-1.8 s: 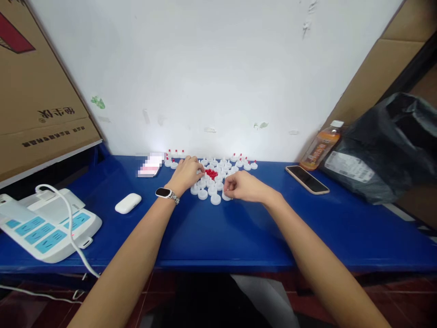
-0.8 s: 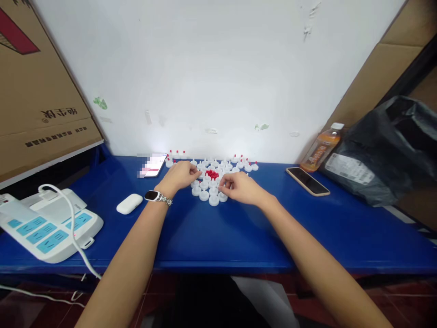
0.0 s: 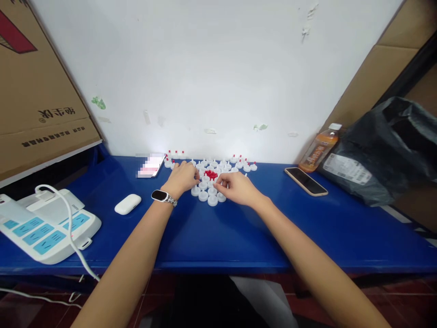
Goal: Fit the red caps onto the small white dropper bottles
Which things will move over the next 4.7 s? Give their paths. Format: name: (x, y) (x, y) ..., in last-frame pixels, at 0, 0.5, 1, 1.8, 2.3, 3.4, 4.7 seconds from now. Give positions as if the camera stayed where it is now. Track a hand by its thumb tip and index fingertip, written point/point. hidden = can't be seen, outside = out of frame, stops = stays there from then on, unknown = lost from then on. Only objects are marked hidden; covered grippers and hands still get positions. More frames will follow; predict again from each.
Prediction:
white dropper top: hidden hidden (168, 162) (188, 162) (216, 167) (226, 167) hidden
white dropper top: (167, 163) (167, 163) (167, 163) (167, 163) (167, 163) (167, 163) (183, 166)
small red cap: (167, 159) (167, 159) (167, 159) (167, 159) (167, 159) (167, 159) (183, 163)
left hand: (198, 181)/(198, 181) (206, 170)/(205, 170) (172, 159)/(173, 157) (193, 158)/(191, 160) (216, 166)/(213, 174) (212, 163)/(210, 161) (187, 164)/(186, 166)
right hand: (216, 186)/(218, 189) (219, 181)/(221, 186) (216, 176)/(221, 186) (215, 170)/(216, 176) (217, 168)/(217, 172) (223, 167)/(223, 167) (200, 188)/(199, 177)

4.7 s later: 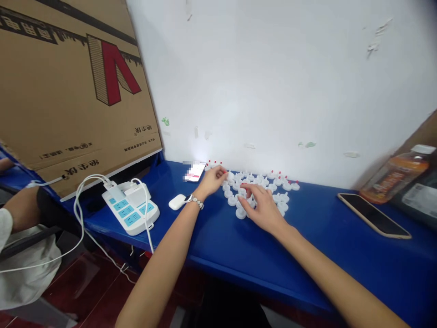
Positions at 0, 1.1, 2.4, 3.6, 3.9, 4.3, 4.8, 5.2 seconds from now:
white dropper top: (225, 175) (258, 181) hidden hidden hidden hidden hidden hidden
white dropper top: (207, 169) (207, 169) (207, 163) (273, 174) (266, 177) (248, 182) hidden hidden
small red cap: (226, 172) (248, 177) hidden hidden hidden hidden hidden hidden
left hand: (228, 174)/(227, 175) (248, 177)/(245, 179) (209, 165)/(209, 163) (236, 161)/(233, 171) (250, 177)/(249, 175) (222, 171)/(221, 176) (223, 176)/(221, 180) (218, 170)/(218, 168)
right hand: (241, 198)/(241, 187) (255, 182)/(255, 181) (222, 181)/(222, 185) (267, 174)/(267, 172) (262, 176)/(262, 177) (246, 180)/(246, 180) (235, 188)/(233, 190) (233, 181)/(232, 183)

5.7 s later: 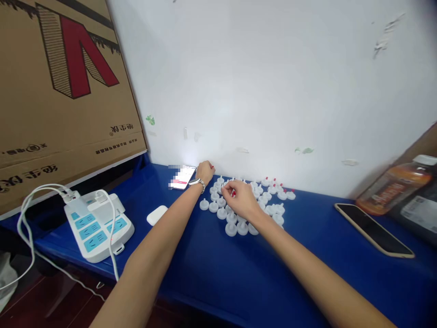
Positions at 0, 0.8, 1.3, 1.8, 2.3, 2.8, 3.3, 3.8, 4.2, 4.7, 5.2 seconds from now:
white dropper top: (209, 169) (233, 195) (239, 192) (251, 187) (259, 189) (255, 193) (226, 194) hidden hidden hidden hidden
white dropper top: (209, 173) (209, 173) (209, 173) (209, 173) (209, 173) (209, 173) (209, 173) (209, 173) (204, 171) (211, 167) (257, 196)
small red cap: (208, 173) (232, 193) hidden hidden hidden hidden hidden hidden hidden hidden hidden
left hand: (213, 168)/(214, 169) (232, 196)/(226, 204) (239, 185)/(232, 199) (250, 185)/(245, 196) (235, 173)/(232, 182) (235, 190)/(232, 189) (216, 197)/(216, 197) (209, 185)/(208, 187) (199, 184)/(201, 185) (202, 171)/(204, 174) (246, 184)/(240, 194)
right hand: (224, 189)/(225, 196) (232, 202)/(228, 202) (242, 198)/(238, 201) (251, 191)/(247, 196) (259, 190)/(254, 191) (253, 190)/(251, 190) (226, 194)/(225, 197) (218, 182)/(219, 182) (206, 171)/(211, 168) (212, 165)/(212, 165) (247, 194)/(245, 186)

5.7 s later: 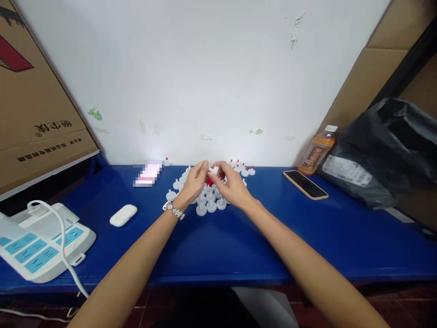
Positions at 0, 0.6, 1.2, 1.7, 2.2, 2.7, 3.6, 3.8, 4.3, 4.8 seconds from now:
white dropper top: (214, 170) (223, 172) (187, 179) (180, 189) (183, 190) hidden hidden hidden hidden hidden
white dropper top: (167, 163) (167, 163) (167, 163) (167, 163) (167, 163) (167, 163) (181, 165) (197, 168) (214, 171) (222, 172)
small red cap: (167, 159) (167, 159) (167, 159) (167, 159) (167, 159) (167, 159) (178, 160) (192, 163) hidden hidden
left hand: (211, 162)/(209, 174) (209, 168)/(209, 169) (187, 190)/(185, 190) (176, 195)/(175, 197) (175, 195)/(178, 196) (171, 176)/(173, 177) (177, 162)/(177, 162) (194, 164)/(192, 166) (212, 171)/(208, 182) (206, 165)/(204, 170)
right hand: (211, 174)/(211, 169) (221, 175)/(218, 172) (185, 180)/(183, 183) (184, 192)/(183, 191) (184, 188)/(184, 190) (187, 182)/(186, 183) (186, 173)/(186, 175) (195, 173)/(195, 166) (213, 172)/(212, 174) (219, 172)/(219, 171)

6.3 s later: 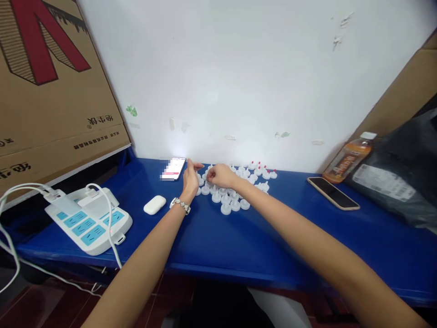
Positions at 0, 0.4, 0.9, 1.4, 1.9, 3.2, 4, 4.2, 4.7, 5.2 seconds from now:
white dropper top: hidden hidden (271, 173) (269, 172) (261, 172) (258, 179) hidden hidden hidden hidden
left hand: (187, 158)/(203, 168) (209, 173)/(209, 168) (217, 170)/(217, 169) (263, 172)/(260, 176) (257, 169)/(254, 172) (236, 154)/(232, 170) (244, 179)/(240, 181) (248, 190)/(245, 188) stops
right hand: (211, 180)/(207, 182) (214, 169)/(214, 173) (273, 173)/(267, 179) (267, 173)/(267, 171) (263, 174)/(259, 172) (257, 178)/(253, 177) (250, 184)/(248, 188) (251, 188)/(249, 190) (252, 194)/(252, 193) (252, 192)/(250, 188)

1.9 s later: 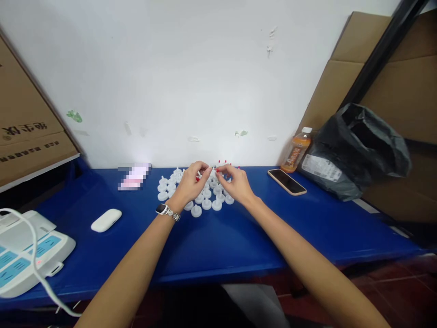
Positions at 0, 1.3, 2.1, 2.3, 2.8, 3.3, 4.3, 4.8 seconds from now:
white dropper top: hidden hidden hidden hidden hidden hidden (219, 167) (214, 177)
left hand: (211, 171)/(211, 173) (190, 158)/(189, 174) (204, 181)/(202, 183) (208, 192)/(207, 190) (206, 191)/(205, 192) (208, 190)/(206, 190) (208, 176)/(207, 181) (214, 180)/(212, 189)
right hand: (219, 174)/(217, 173) (214, 179)/(211, 178) (209, 186)/(208, 190) (210, 189)/(210, 191) (212, 194)/(213, 194) (213, 192)/(211, 189) (222, 161)/(221, 164) (214, 172)/(212, 178)

